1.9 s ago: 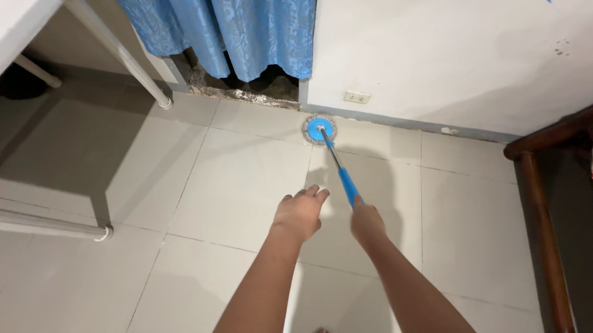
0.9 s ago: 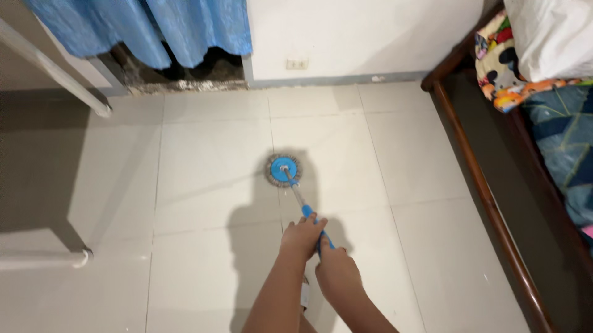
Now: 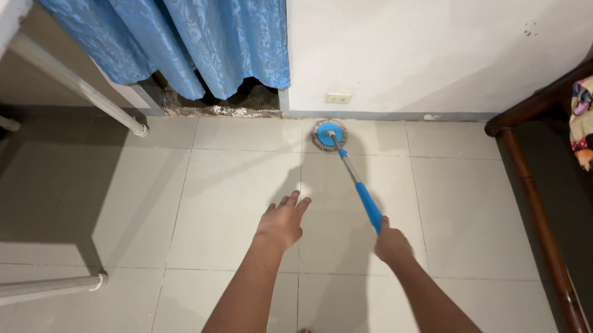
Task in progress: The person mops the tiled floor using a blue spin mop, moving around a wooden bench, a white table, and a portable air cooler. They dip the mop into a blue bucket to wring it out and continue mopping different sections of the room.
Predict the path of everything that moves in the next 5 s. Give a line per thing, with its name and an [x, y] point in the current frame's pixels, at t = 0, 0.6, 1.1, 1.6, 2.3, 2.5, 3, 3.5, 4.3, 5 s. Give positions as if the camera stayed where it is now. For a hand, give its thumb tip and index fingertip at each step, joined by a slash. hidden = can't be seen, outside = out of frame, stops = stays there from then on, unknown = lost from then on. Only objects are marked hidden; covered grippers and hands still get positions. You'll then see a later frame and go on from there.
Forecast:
blue spin mop: [358, 182] outside outside [299, 219] [304, 195] [300, 256] outside [273, 321] [283, 171] outside
left hand: [294, 232]/[305, 199] outside outside [261, 277]/[279, 246] [274, 256]/[283, 223] [286, 289]/[308, 271] outside outside [289, 207]/[298, 200] outside
right hand: [379, 235]/[385, 211] outside outside [315, 283]/[318, 250] [322, 255]/[324, 229] outside/[325, 301] outside outside [286, 231]/[292, 209] outside

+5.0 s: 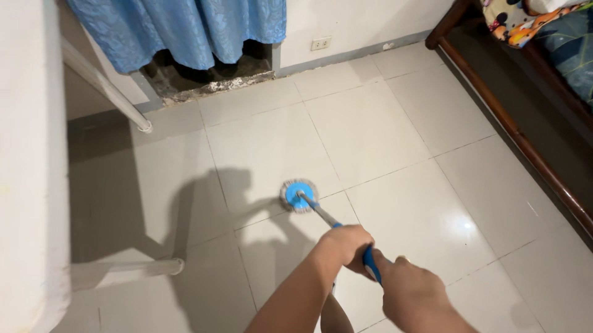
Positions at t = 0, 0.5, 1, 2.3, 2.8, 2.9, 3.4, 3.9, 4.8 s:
blue spin mop: [335, 225] [315, 154] [278, 86] [268, 176] [239, 108] [236, 109] [257, 211] [246, 230] [213, 143]
left hand: [367, 277]/[358, 260] [295, 185]/[299, 160] [247, 153]/[247, 131] [239, 201]/[240, 173] [207, 185]/[207, 162] [210, 187]/[209, 163] [220, 208]/[222, 185] [187, 229]/[187, 200] [137, 210]/[118, 158]
right hand: [397, 293]/[379, 251] [363, 181]/[351, 170] [304, 103]/[299, 96] [302, 210]/[297, 198] [261, 136]/[259, 126] [262, 142]/[260, 129] [315, 269]/[293, 229] [290, 280]/[278, 249] [246, 193]/[244, 159]

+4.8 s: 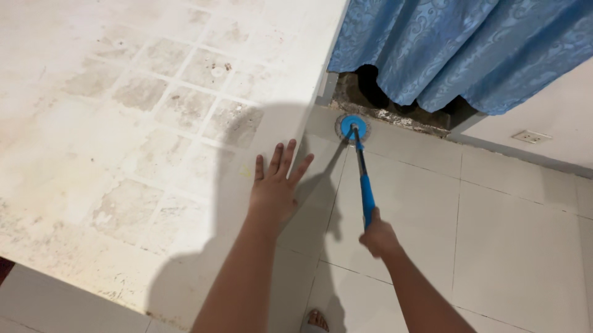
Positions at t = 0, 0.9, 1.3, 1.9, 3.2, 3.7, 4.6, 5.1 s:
blue spin mop: [364, 176] [334, 268] [340, 184] [321, 221] [458, 330] outside hidden hidden
left hand: [292, 203]/[307, 157] [303, 216]/[307, 183] [298, 192]/[313, 163] [307, 201]/[327, 182] outside outside outside unknown
right hand: [365, 238]/[380, 206] outside/[350, 305] [341, 246]/[352, 212] [321, 314]/[328, 263] outside outside unknown

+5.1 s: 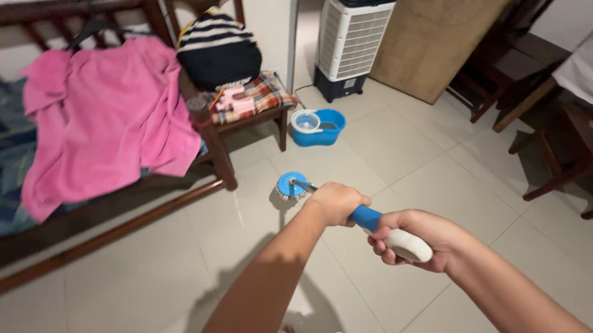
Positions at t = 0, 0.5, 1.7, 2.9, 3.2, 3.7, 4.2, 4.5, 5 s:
blue spin mop: [317, 192] [342, 97] [369, 52] [374, 103] [384, 82] [374, 95] [372, 100] [372, 86] [369, 108]
left hand: [348, 221]/[357, 213] [362, 126]/[368, 120] [355, 83]/[362, 77] [363, 91]/[364, 78] [362, 91]/[364, 77] [353, 100]/[356, 87] [351, 101]/[354, 89] [350, 103]/[352, 91] [359, 108]/[364, 95]
right hand: [377, 233]/[373, 231] [387, 123]/[383, 125] [397, 56]/[396, 61] [394, 112]/[390, 115] [408, 85]/[405, 91] [391, 103]/[388, 109] [400, 110]/[392, 108] [392, 87]/[390, 97] [392, 122]/[390, 120]

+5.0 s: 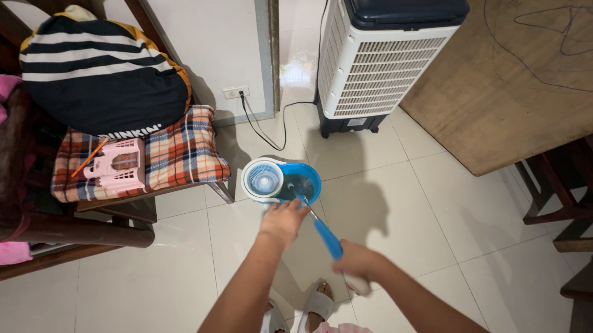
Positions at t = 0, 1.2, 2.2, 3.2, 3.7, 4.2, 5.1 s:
blue spin mop: [316, 219] [308, 214] [294, 217] [293, 210] [300, 219] [289, 222] [294, 213]
left hand: [291, 230]/[307, 205] [322, 242]/[327, 225] [270, 215]/[284, 193] [280, 213]/[296, 191] [276, 214]/[294, 194] [271, 231]/[289, 205] [314, 243]/[310, 226]
right hand: [335, 267]/[342, 247] [353, 281]/[347, 249] [334, 276]/[334, 255] [314, 243]/[311, 256] [322, 275]/[330, 275] [317, 292]/[329, 261] [315, 285]/[317, 271]

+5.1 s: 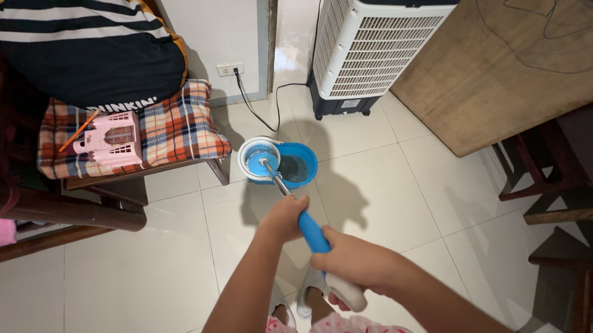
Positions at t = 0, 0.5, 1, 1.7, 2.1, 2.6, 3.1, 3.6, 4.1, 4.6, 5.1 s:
blue spin mop: [289, 198] [310, 227] [364, 250] outside outside hidden hidden hidden hidden hidden hidden
left hand: [308, 229]/[304, 212] [332, 253]/[326, 238] [379, 258]/[369, 247] outside outside outside unknown
right hand: [313, 265]/[314, 253] [369, 319]/[357, 293] outside/[432, 311] outside outside unknown

